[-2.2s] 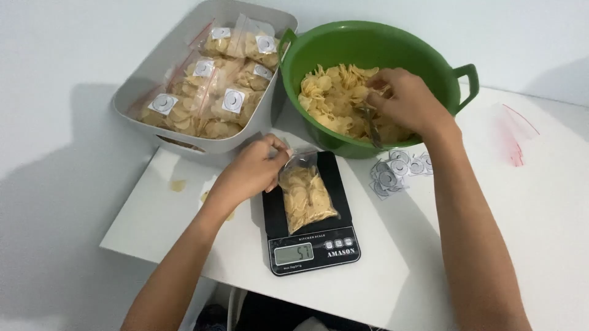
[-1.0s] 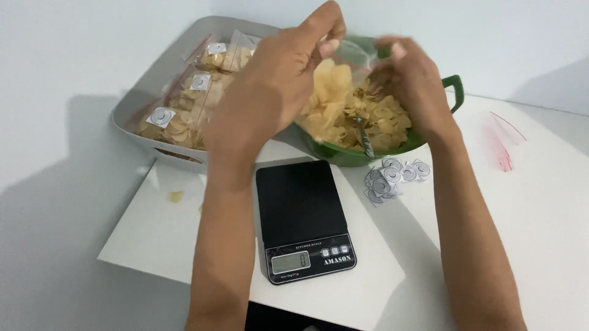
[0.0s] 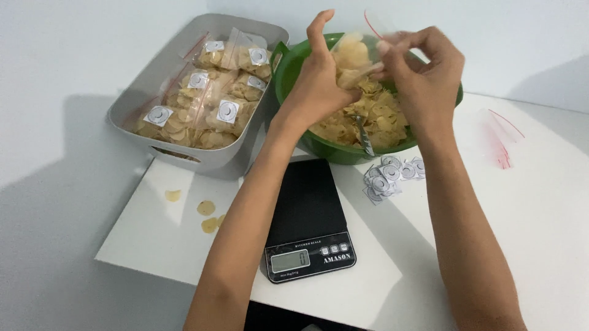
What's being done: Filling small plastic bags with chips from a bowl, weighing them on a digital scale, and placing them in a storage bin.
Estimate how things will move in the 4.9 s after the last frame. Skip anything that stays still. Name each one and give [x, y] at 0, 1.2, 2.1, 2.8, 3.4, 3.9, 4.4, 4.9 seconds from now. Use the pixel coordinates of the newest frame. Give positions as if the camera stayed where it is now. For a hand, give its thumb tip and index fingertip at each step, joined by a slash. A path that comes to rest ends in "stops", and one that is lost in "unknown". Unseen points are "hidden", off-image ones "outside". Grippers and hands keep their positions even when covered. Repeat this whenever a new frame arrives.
clear zip bag of chips: [354, 57] [347, 66] [348, 76] [348, 84] [347, 81] [347, 83] [347, 79] [338, 37]
metal spoon: [364, 135] [462, 28] [415, 51] [420, 48] [410, 55] [414, 56] [446, 44] [368, 118]
left hand: [355, 93]/[335, 15] [352, 92]/[339, 70] [346, 102]/[341, 86] [345, 103]/[337, 90] [345, 105]/[338, 89] [345, 103]/[333, 92] [344, 100]/[338, 82] [344, 65]/outside
right hand: [384, 45]/[394, 57] [519, 15]/[501, 26] [443, 22]/[429, 40] [463, 24]/[445, 41] [442, 22]/[427, 42] [444, 26]/[432, 42] [465, 22]/[459, 29] [394, 128]/[395, 130]

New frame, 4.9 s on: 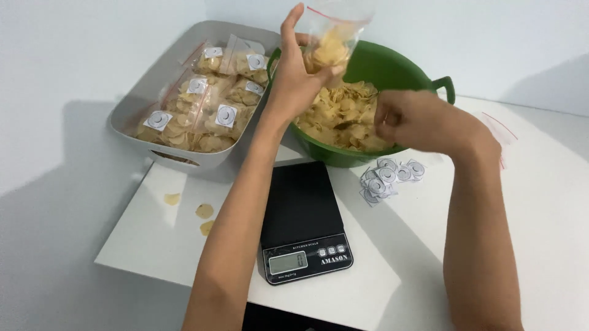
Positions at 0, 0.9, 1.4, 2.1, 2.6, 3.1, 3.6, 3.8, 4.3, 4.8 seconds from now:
clear zip bag of chips: [331, 44] [406, 63] [394, 92] [274, 166] [289, 193] [294, 194] [290, 200] stops
metal spoon: [361, 122] [367, 147] stops
left hand: [337, 71]/[299, 7] [414, 111]/[391, 81] [392, 147]/[387, 100] [294, 186]/[269, 158] [308, 200]/[270, 171] [312, 206]/[266, 169] [285, 185]/[243, 161] [255, 180]/[234, 161] [222, 181]/[218, 174] [225, 179]/[222, 175]
right hand: [387, 132]/[387, 134] [458, 21]/[463, 35] [425, 47]/[427, 24] [357, 113]/[360, 92] [367, 96]/[365, 84] [366, 97]/[363, 84] [365, 98]/[364, 85] [365, 98]/[362, 86] [363, 101]/[361, 90] [360, 101]/[361, 92]

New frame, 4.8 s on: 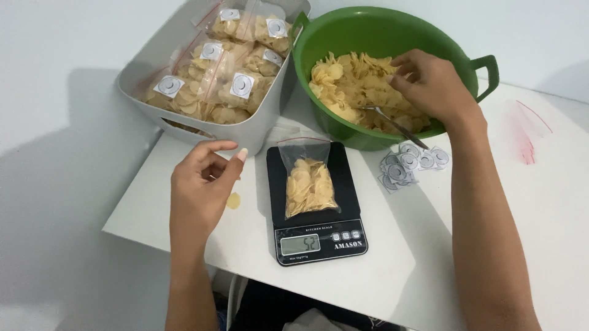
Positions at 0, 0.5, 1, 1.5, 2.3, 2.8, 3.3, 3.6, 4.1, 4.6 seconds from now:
clear zip bag of chips: [308, 181] [309, 181] [316, 184] [370, 177] [393, 51] [394, 33] [336, 14] [340, 20] [338, 34] [346, 34]
metal spoon: [399, 127] [399, 127] [399, 127] [399, 127] [399, 127] [399, 127] [382, 107] [401, 85] [393, 67] [392, 78]
left hand: [243, 153]/[239, 149] [283, 135]/[292, 136] [314, 150]/[318, 155] [369, 107]/[393, 109] [422, 49]/outside [378, 86]/outside [356, 42]/outside [357, 50]/outside [360, 12]/outside [368, 17]/outside
right hand: [392, 77]/[393, 68] [392, 79]/[390, 70] [392, 83]/[393, 67] [412, 42]/[403, 42] [423, 19]/[431, 41] [450, 4]/[489, 11] [386, 123]/[384, 116] [425, 69]/[419, 63] [402, 53]/[389, 62] [404, 50]/[390, 77]

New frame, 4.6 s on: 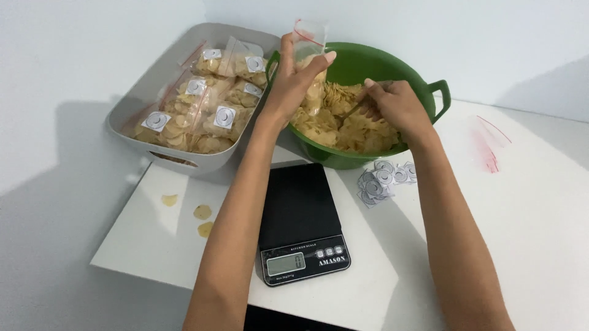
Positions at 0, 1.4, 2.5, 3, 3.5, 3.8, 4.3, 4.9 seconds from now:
clear zip bag of chips: [312, 70] [305, 66] [314, 68] [339, 72] [321, 70] [320, 69] [320, 68] [314, 65]
metal spoon: [357, 105] [353, 110] [373, 71] [427, 39] [393, 76] [358, 98] [368, 103] [373, 101]
left hand: [328, 56]/[313, 40] [318, 46]/[300, 39] [330, 57]/[303, 35] [352, 85]/[333, 64] [340, 62]/[314, 43] [339, 60]/[308, 38] [339, 60]/[310, 42] [331, 54]/[307, 41]
right hand: [366, 80]/[357, 103] [360, 97]/[349, 109] [412, 58]/[389, 67] [465, 18]/[434, 36] [422, 46]/[419, 63] [369, 85]/[364, 95] [371, 77]/[365, 103] [384, 70]/[372, 96]

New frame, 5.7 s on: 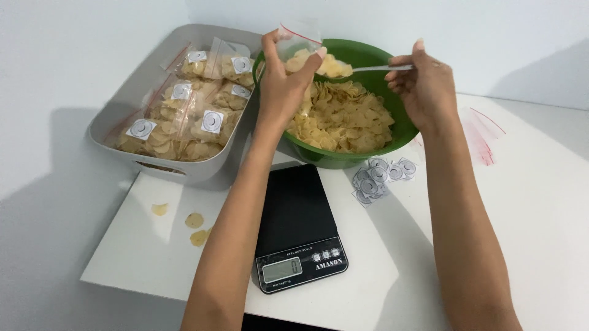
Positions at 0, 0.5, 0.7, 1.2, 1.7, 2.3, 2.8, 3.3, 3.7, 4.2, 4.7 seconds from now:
clear zip bag of chips: [302, 63] [324, 69] [324, 69] [322, 65] [302, 50] [286, 97] [273, 183] [286, 199] [289, 204] [287, 210] [284, 210]
metal spoon: [370, 68] [417, 34] [406, 37] [390, 35] [356, 131] [363, 139] stops
left hand: [317, 56]/[289, 40] [340, 80]/[314, 59] [340, 81]/[314, 53] [343, 77]/[314, 53] [311, 68]/[294, 38] [319, 133]/[271, 85] [293, 190]/[250, 176] [298, 200]/[262, 193] [302, 202]/[265, 196] [288, 193]/[235, 176] [252, 182]/[227, 172]
right hand: [419, 41]/[391, 62] [474, 4]/[434, 34] [460, 3]/[419, 34] [423, 13]/[407, 33] [359, 154]/[365, 150] [346, 101]/[357, 87] [346, 116]/[356, 87] [346, 116]/[358, 79] [346, 115]/[358, 79] [347, 111]/[358, 76] [360, 89]/[367, 63]

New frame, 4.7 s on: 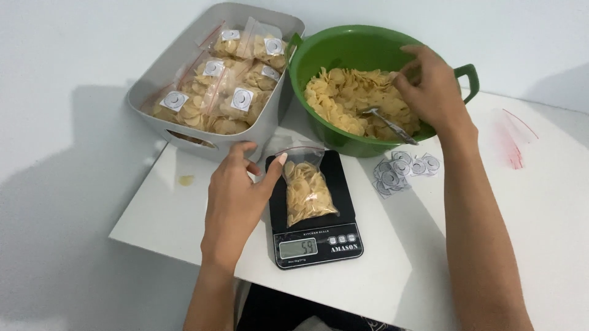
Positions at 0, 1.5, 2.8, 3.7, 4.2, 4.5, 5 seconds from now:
clear zip bag of chips: [307, 188] [308, 189] [362, 81] [375, 67] [372, 71] stops
metal spoon: [392, 126] [392, 126] [392, 126] [392, 126] [393, 109] [453, 41] [466, 39]
left hand: [280, 157]/[254, 147] [295, 144]/[294, 149] [390, 26]/[389, 0] [364, 104]/[370, 29] [379, 103]/[362, 70] [372, 106]/[364, 75] [378, 103]/[359, 75]
right hand: [393, 76]/[403, 50] [387, 92]/[390, 71] [385, 55]/[390, 73] [403, 34]/[413, 39] [412, 116]/[404, 114] [497, 52]/[489, 33] [512, 24]/[496, 27]

